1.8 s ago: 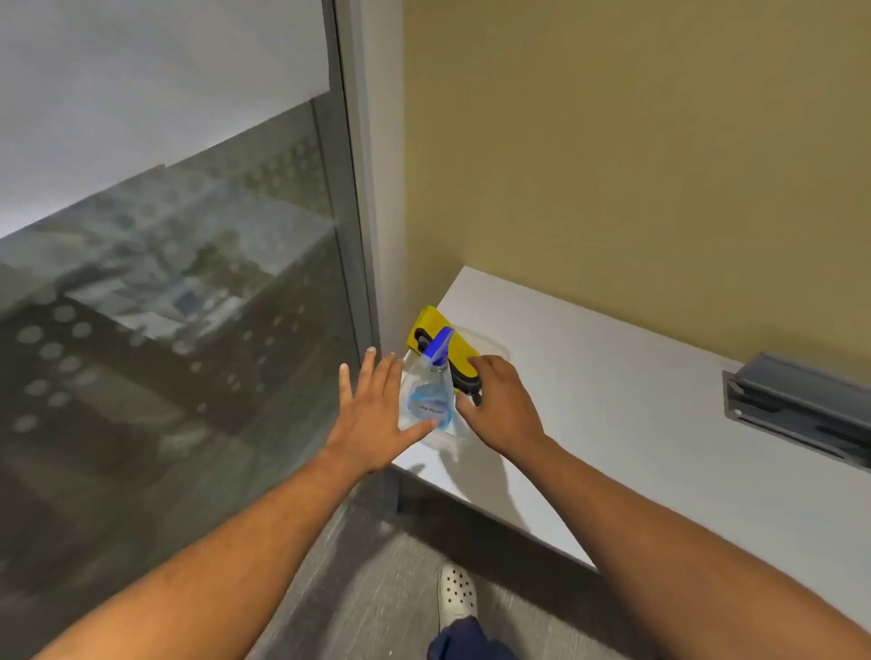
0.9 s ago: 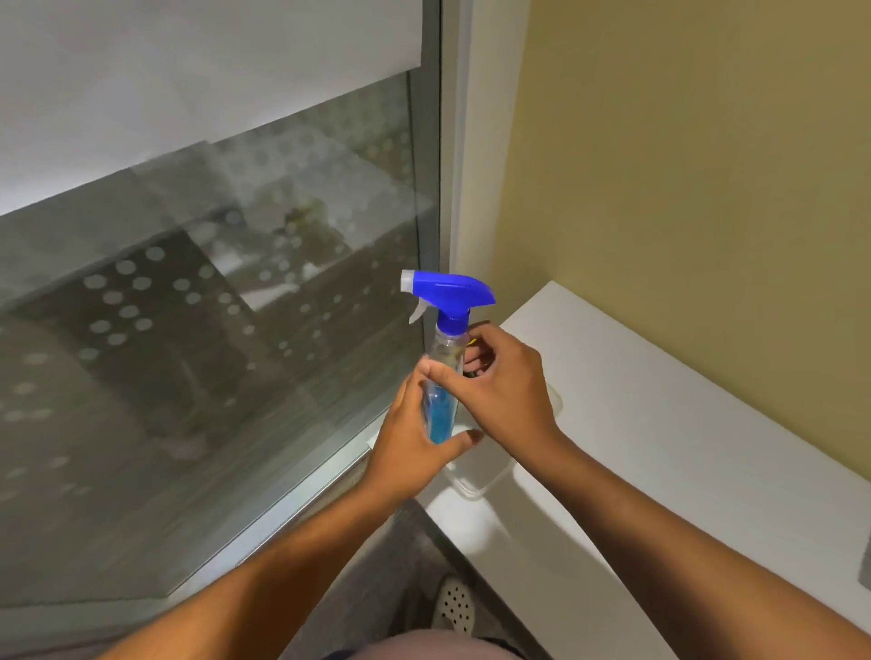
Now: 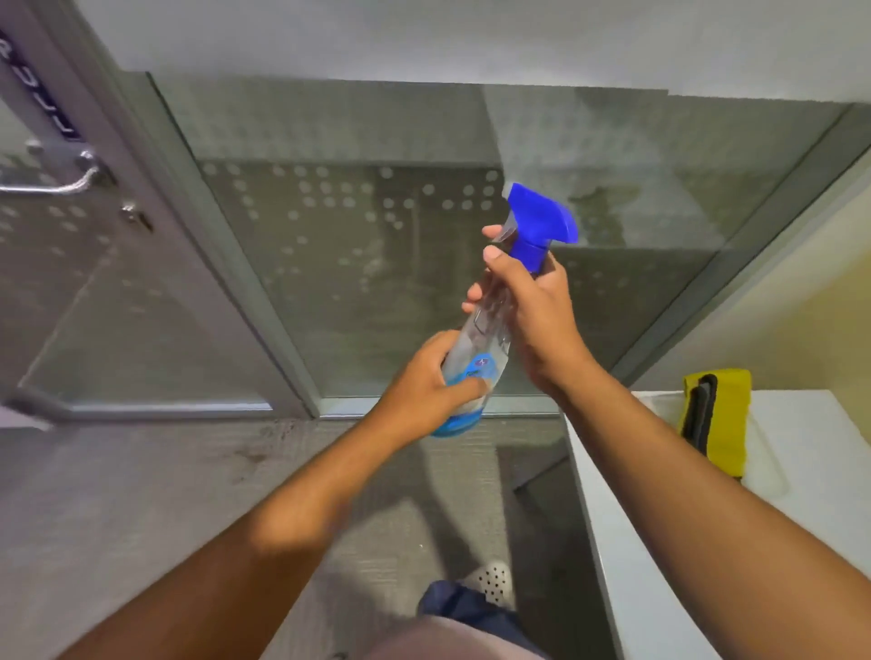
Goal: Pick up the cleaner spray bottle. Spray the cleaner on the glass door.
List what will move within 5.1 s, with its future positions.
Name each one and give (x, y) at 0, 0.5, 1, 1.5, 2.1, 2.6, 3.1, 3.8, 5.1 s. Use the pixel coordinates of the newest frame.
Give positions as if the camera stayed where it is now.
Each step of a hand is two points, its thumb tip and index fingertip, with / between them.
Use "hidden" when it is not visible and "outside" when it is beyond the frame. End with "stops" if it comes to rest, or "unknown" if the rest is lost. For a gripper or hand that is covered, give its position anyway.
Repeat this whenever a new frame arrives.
clear spray bottle with blue nozzle: (491, 321) (56, 430) outside outside outside outside outside outside outside
left hand: (487, 384)/(483, 360) (106, 498)/(85, 493) outside outside outside outside unknown
right hand: (483, 256)/(480, 240) outside outside outside outside outside unknown

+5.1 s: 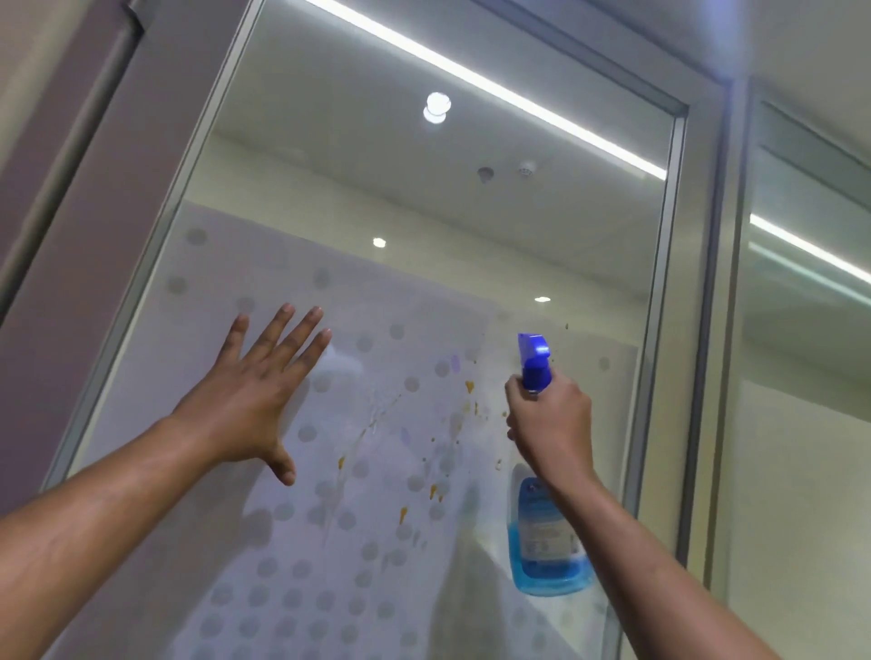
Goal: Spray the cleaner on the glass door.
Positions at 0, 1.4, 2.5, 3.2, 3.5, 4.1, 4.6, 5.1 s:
clear spray bottle with blue nozzle: (542, 479) (551, 532) outside (569, 523) (586, 472) (595, 466) (540, 511) (531, 637)
left hand: (303, 490)/(316, 321) (306, 490)/(323, 322) (303, 492)/(323, 323) (300, 492)/(320, 325) (295, 494)/(315, 327) (286, 510)/(319, 338) (307, 486)/(317, 321) (409, 495)/(375, 350)
right hand: (513, 379)/(517, 394) (537, 439)/(538, 454) (408, 536)/(418, 557) (551, 428)/(554, 444) (575, 380)/(579, 393) (588, 373)/(587, 383) (524, 412)/(525, 423) (517, 511)/(519, 524)

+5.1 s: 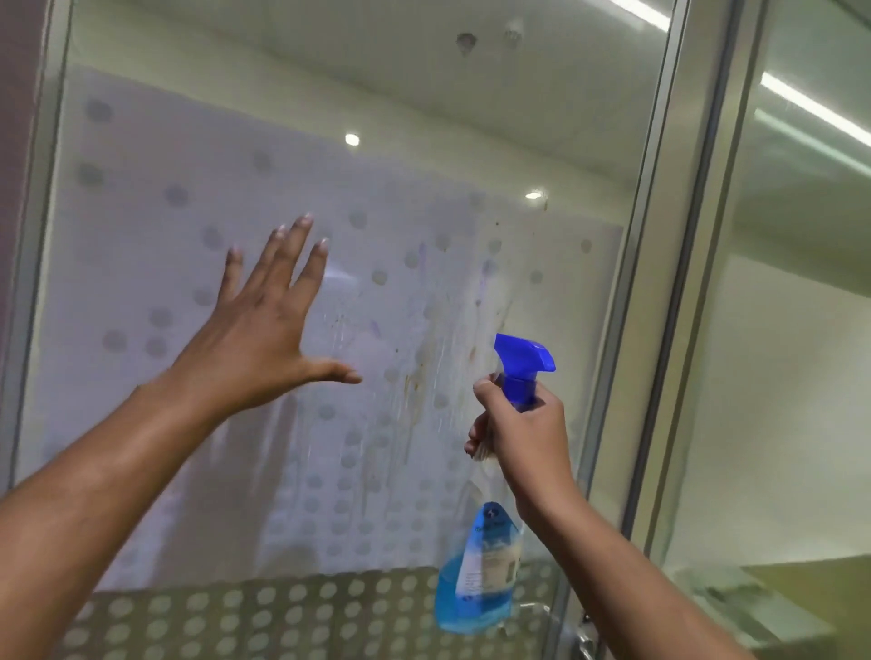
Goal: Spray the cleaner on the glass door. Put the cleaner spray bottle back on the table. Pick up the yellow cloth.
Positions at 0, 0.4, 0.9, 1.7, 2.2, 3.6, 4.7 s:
clear spray bottle with blue nozzle: (494, 490) (683, 620) outside outside outside outside outside
left hand: (370, 377)/(321, 231) outside/(666, 632) outside outside outside outside outside
right hand: (482, 385)/(484, 397) (636, 482)/(644, 497) outside outside outside outside outside

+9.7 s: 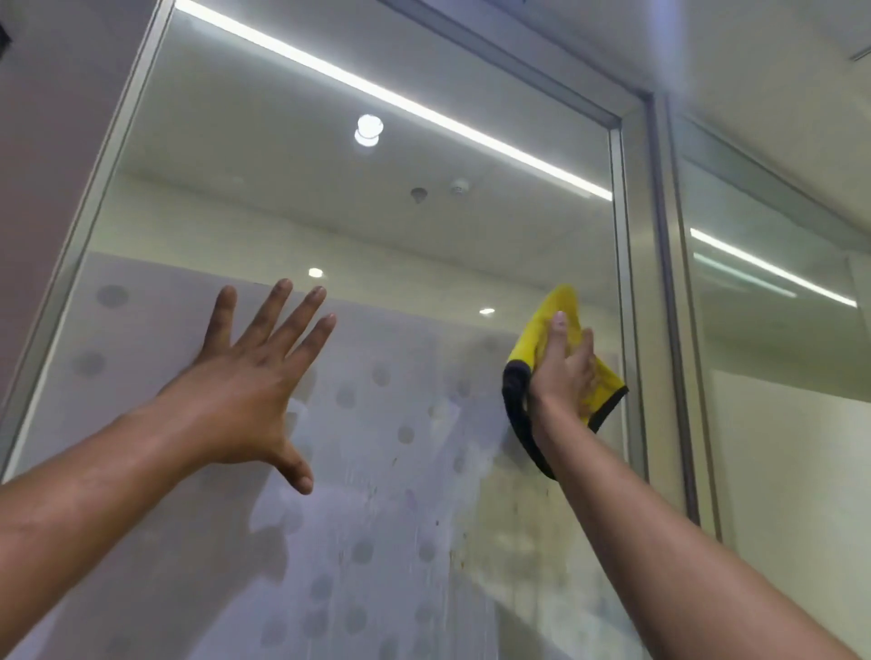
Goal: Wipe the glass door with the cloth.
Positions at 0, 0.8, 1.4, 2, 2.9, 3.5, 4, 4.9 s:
yellow cloth with black trim: (561, 378) (559, 371) (479, 368) (452, 399) (435, 622) (513, 574) (448, 602) (546, 398)
right hand: (558, 311)/(587, 329) (526, 345)/(544, 312) (435, 351)/(442, 307) (402, 391)/(411, 339) (410, 610)/(416, 540) (491, 556)/(513, 498) (416, 602)/(416, 540) (518, 371)/(543, 343)

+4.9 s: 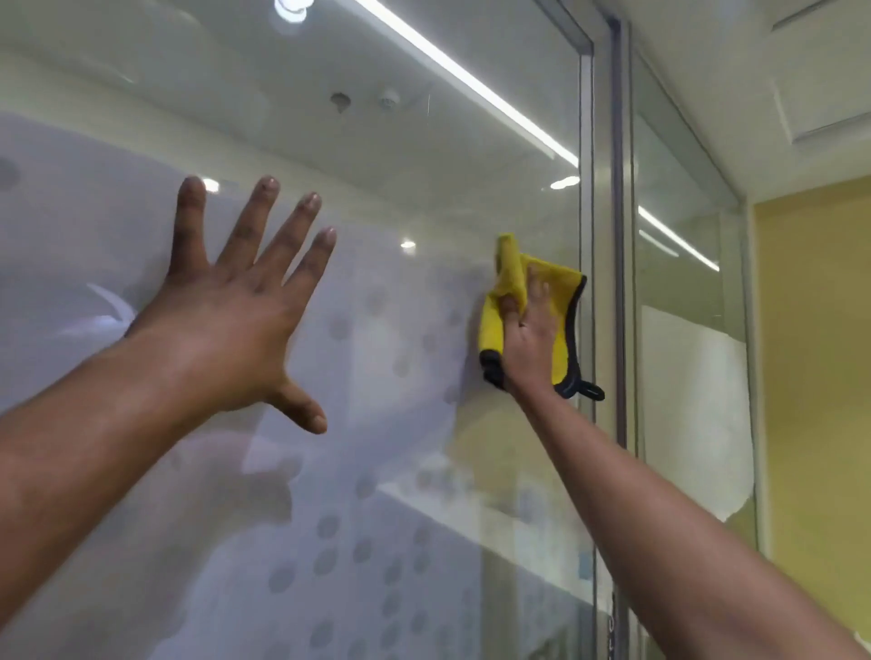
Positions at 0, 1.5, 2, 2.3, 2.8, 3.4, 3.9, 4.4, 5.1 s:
yellow cloth with black trim: (532, 324) (471, 653) outside (508, 653) (421, 574) (439, 395) (445, 335) (455, 266) (445, 431)
left hand: (345, 426)/(321, 212) (287, 533)/(295, 345) (282, 535)/(301, 342) (286, 532)/(297, 347) (291, 539)/(298, 342) (306, 539)/(293, 346) (306, 537)/(272, 355) (298, 552)/(279, 357) (306, 544)/(287, 350)
right hand: (509, 297)/(530, 270) outside/(443, 606) outside outside/(466, 618) (373, 619)/(376, 527) (390, 386)/(408, 330) (393, 322)/(410, 265) (413, 262)/(415, 212) (394, 442)/(416, 367)

